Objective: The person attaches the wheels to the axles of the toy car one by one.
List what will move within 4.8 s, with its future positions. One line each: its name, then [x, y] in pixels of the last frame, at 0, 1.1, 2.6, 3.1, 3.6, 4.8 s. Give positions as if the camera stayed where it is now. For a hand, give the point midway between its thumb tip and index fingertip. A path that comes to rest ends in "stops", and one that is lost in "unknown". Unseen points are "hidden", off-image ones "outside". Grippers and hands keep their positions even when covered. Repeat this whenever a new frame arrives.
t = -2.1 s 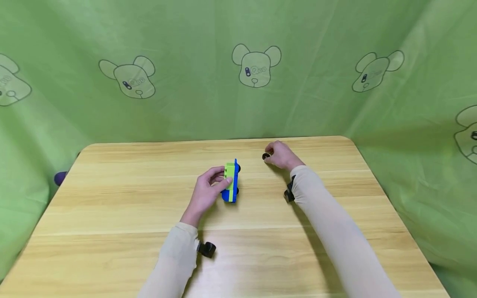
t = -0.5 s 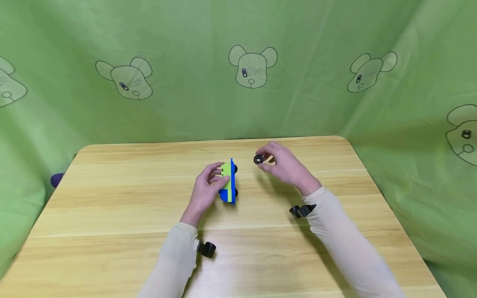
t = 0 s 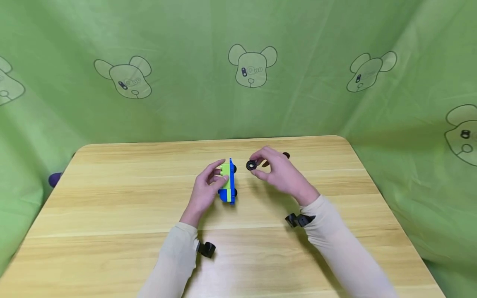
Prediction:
black toy wheel: [251, 166] [236, 172] [232, 174] [231, 174] [230, 174] [233, 171]
right hand: [263, 166] [246, 172] [246, 172] [245, 173] [244, 173] [247, 170]

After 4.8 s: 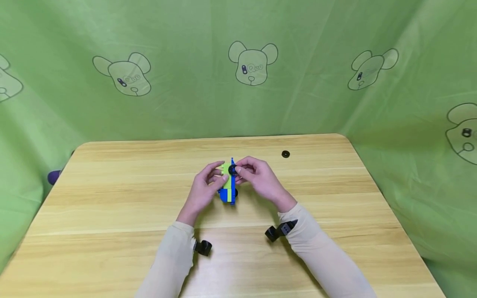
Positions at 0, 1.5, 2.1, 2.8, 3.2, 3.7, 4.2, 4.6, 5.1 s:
blue and green toy car: [228, 182] [222, 176] [224, 176] [225, 176] [226, 177] [227, 177] [226, 175] stops
black toy wheel: [233, 170] [227, 162] [229, 163] [229, 163] [231, 164] [232, 164] [230, 162] stops
black toy wheel: [286, 154] [286, 154] [286, 154] [286, 153] [286, 153] [289, 153] [285, 154] [277, 159] [267, 169]
right hand: [247, 168] [283, 151] [297, 150] [295, 153] [295, 154] [299, 153] [295, 156] [289, 161] [278, 171]

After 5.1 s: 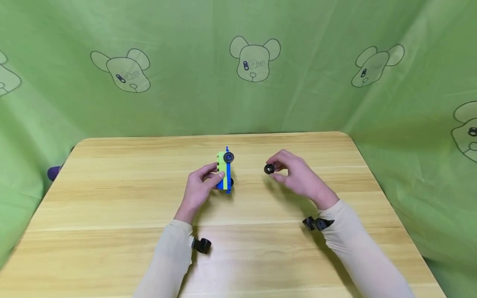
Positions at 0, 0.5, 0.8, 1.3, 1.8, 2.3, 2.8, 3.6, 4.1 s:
black toy wheel: [269, 169] [256, 178] [248, 182] [238, 186] [235, 185] [234, 183] stops
right hand: [280, 169] [267, 178] [260, 184] [249, 186] [245, 186] [245, 185] [246, 183] [247, 176] [247, 178]

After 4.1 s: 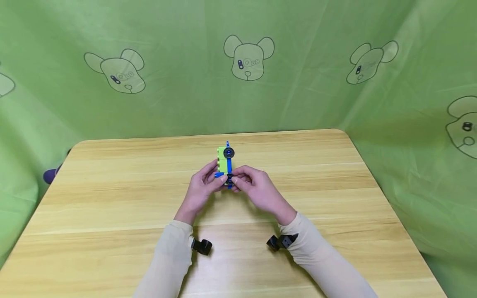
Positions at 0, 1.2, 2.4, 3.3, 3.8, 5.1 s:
black toy wheel: [229, 153] [228, 155] [230, 155] [239, 167] [241, 174] [239, 176]
black toy wheel: [230, 180] [228, 182] [229, 182] [226, 189] [220, 188] [215, 178]
left hand: [234, 168] [234, 170] [234, 169] [233, 172] [233, 171] [224, 166]
right hand: [243, 177] [242, 179] [243, 180] [259, 160] [256, 162] [258, 166]

